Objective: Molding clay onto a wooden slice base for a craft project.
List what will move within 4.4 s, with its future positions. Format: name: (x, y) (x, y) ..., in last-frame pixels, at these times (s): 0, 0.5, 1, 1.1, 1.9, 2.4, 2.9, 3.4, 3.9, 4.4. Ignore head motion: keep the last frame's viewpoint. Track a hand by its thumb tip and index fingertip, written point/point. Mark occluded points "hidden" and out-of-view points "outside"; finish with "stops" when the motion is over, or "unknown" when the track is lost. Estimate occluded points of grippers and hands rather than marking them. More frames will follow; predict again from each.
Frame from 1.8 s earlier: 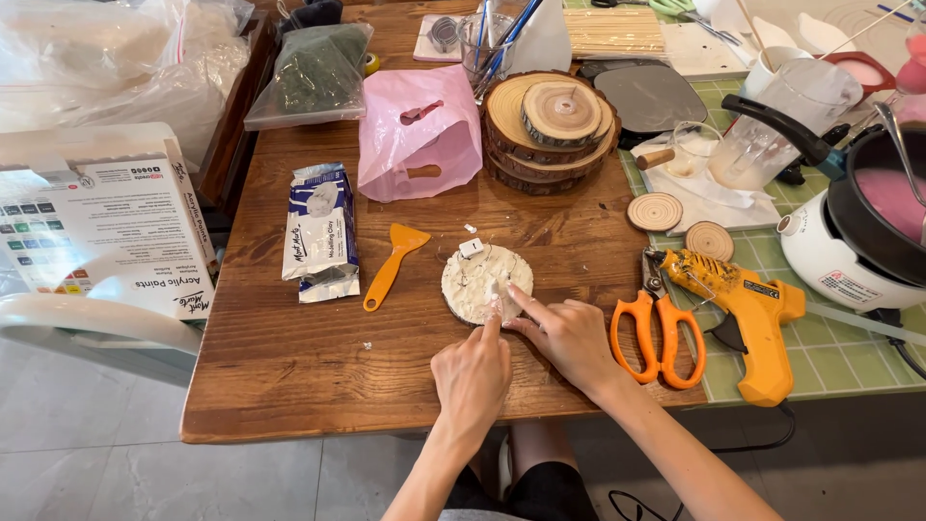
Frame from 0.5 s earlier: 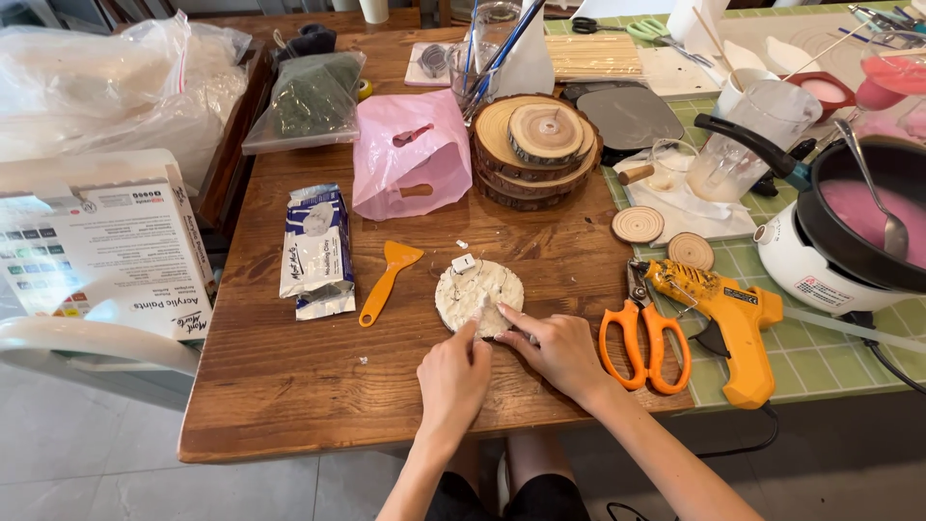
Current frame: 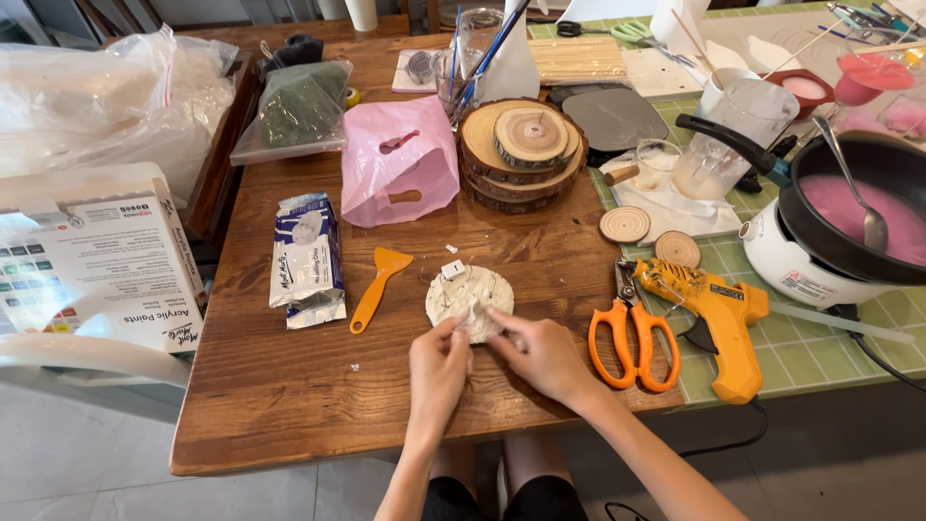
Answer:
left hand: (466, 334)/(464, 313) (476, 313)/(467, 307) (473, 324)/(451, 318) (469, 325)/(449, 323) (455, 293)/(441, 304) (451, 296)/(446, 280) (443, 287)/(449, 280) (427, 287)/(450, 282) (457, 292)/(444, 297) (455, 286)/(446, 286)
right hand: (487, 344)/(484, 310) (501, 337)/(511, 290) (484, 362)/(508, 293) (470, 365)/(498, 298) (459, 341)/(503, 291) stops

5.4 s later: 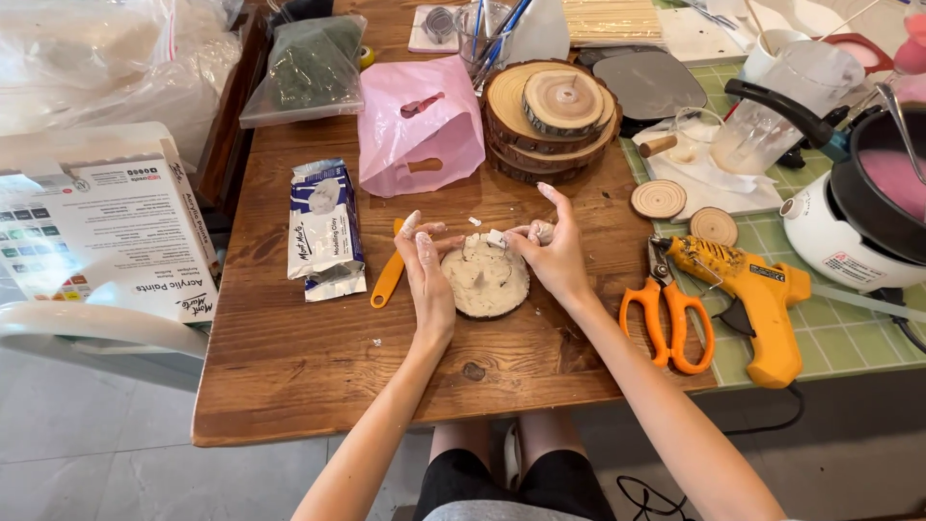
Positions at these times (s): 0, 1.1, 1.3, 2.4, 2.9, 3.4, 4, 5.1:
clay-covered wooden slice with tiny lights: (485, 278) (487, 274) (492, 280) (503, 288) stops
small lump of white clay: (541, 232) (534, 228) (532, 225) (518, 219) stops
left hand: (423, 238)/(421, 213) (427, 240)/(428, 217) (428, 247)/(428, 223) (459, 251)/(446, 230) (459, 250)/(451, 229) stops
right hand: (510, 235)/(542, 186) (497, 242)/(535, 174) (501, 243)/(524, 175) (492, 255)/(477, 190) stops

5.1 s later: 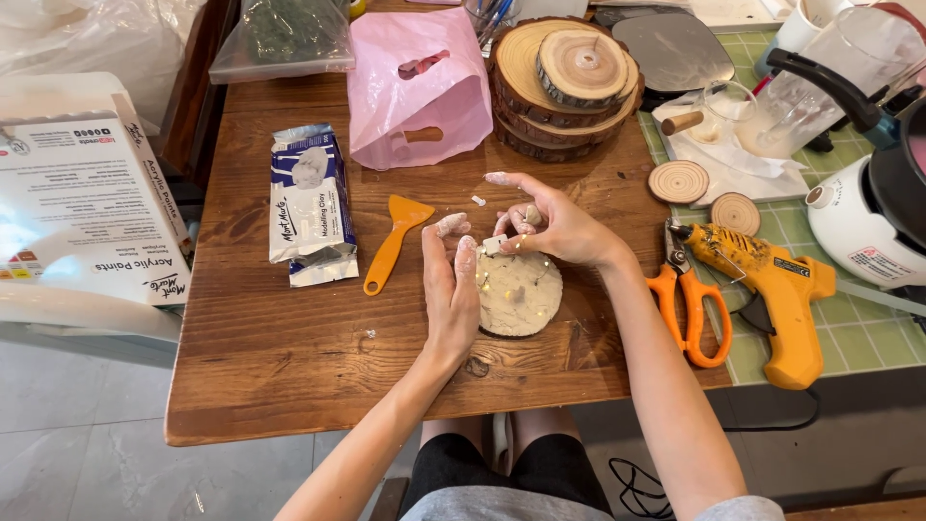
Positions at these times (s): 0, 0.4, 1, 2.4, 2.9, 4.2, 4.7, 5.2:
clay-covered wooden slice with tiny lights: (517, 291) (515, 291) (510, 285) (515, 266) stops
small lump of white clay: (531, 214) (541, 208) (568, 312) hidden hidden hidden hidden hidden
left hand: (467, 243)/(461, 221) (462, 243)/(458, 221) (453, 238)/(442, 226) (461, 243)/(443, 226) (461, 242)/(443, 226) (521, 255)/(538, 254) (522, 253)/(539, 243) (514, 253)/(518, 254)
right hand: (499, 252)/(484, 178) (509, 243)/(497, 169) (530, 334)/(559, 295) (542, 259)/(526, 251) (542, 257)/(527, 241) (531, 275)/(537, 262) stops

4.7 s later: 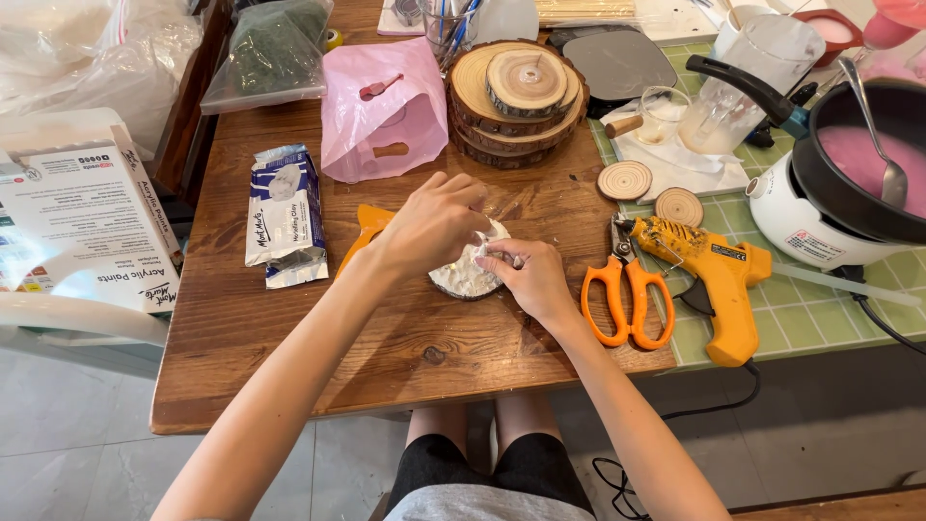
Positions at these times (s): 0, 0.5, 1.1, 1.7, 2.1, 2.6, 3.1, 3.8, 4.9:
left hand: (469, 243)/(484, 233) (463, 244)/(467, 245) (465, 248)/(470, 243) (472, 202)/(482, 179) (480, 196)/(483, 175) (447, 181)/(453, 162) (430, 192)/(436, 180) (417, 202)/(425, 188) (423, 211)/(428, 190)
right hand: (479, 261)/(483, 249) (479, 262)/(484, 253) (478, 261)/(484, 252) (539, 198)/(517, 193) (510, 195)/(497, 180) (506, 197)/(497, 187) (481, 247)/(479, 241) (479, 261)/(480, 246) (488, 259)/(488, 235)

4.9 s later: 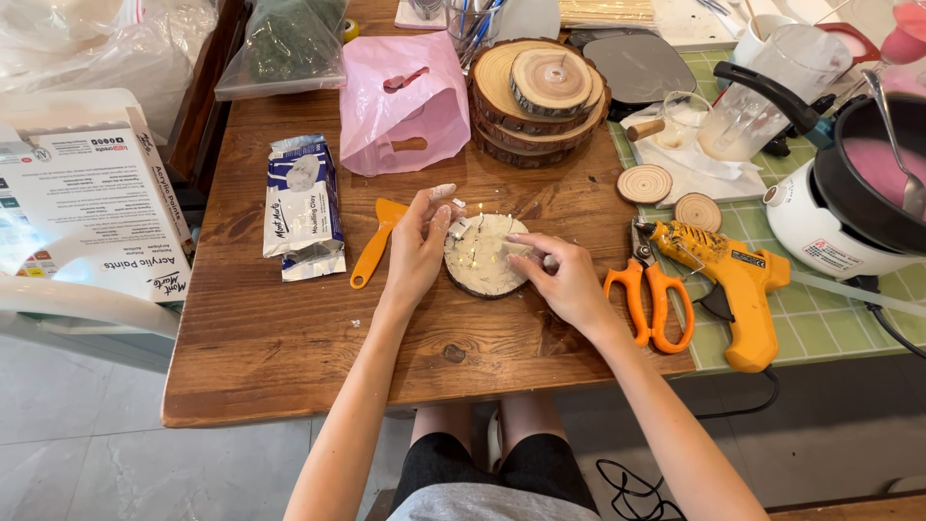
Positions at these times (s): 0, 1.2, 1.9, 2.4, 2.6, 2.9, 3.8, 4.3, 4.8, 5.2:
left hand: (447, 209)/(452, 188) (467, 224)/(455, 182) (463, 222)/(448, 171) (462, 222)/(448, 167) (464, 221)/(444, 165) (458, 222)/(441, 163) (463, 226)/(446, 167) (461, 227)/(442, 160) (460, 227)/(443, 172) (459, 218)/(447, 161)
right hand: (511, 260)/(511, 236) (497, 284)/(511, 242) stops

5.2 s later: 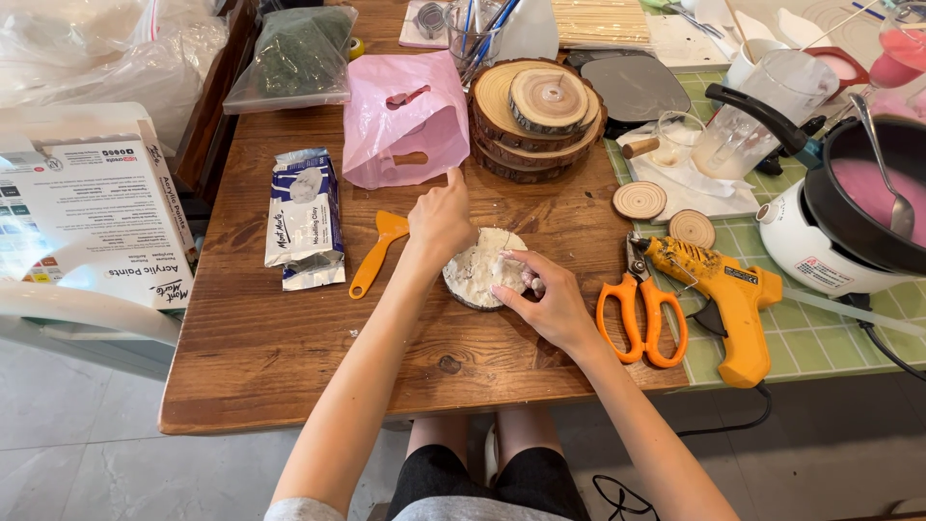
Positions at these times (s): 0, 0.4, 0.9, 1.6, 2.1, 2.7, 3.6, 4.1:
left hand: (457, 230)/(446, 174) (461, 237)/(447, 181) (461, 238)/(448, 186) (464, 249)/(452, 196) (426, 247)/(433, 216) (445, 218)/(447, 191) (448, 217)/(455, 193) (449, 218)/(457, 196)
right hand: (496, 292)/(507, 256) (496, 293)/(509, 257) (497, 295)/(508, 259) (497, 299)/(511, 262) (533, 278)/(533, 265) (521, 245)/(539, 196) (488, 235)/(500, 173) (489, 233)/(501, 174)

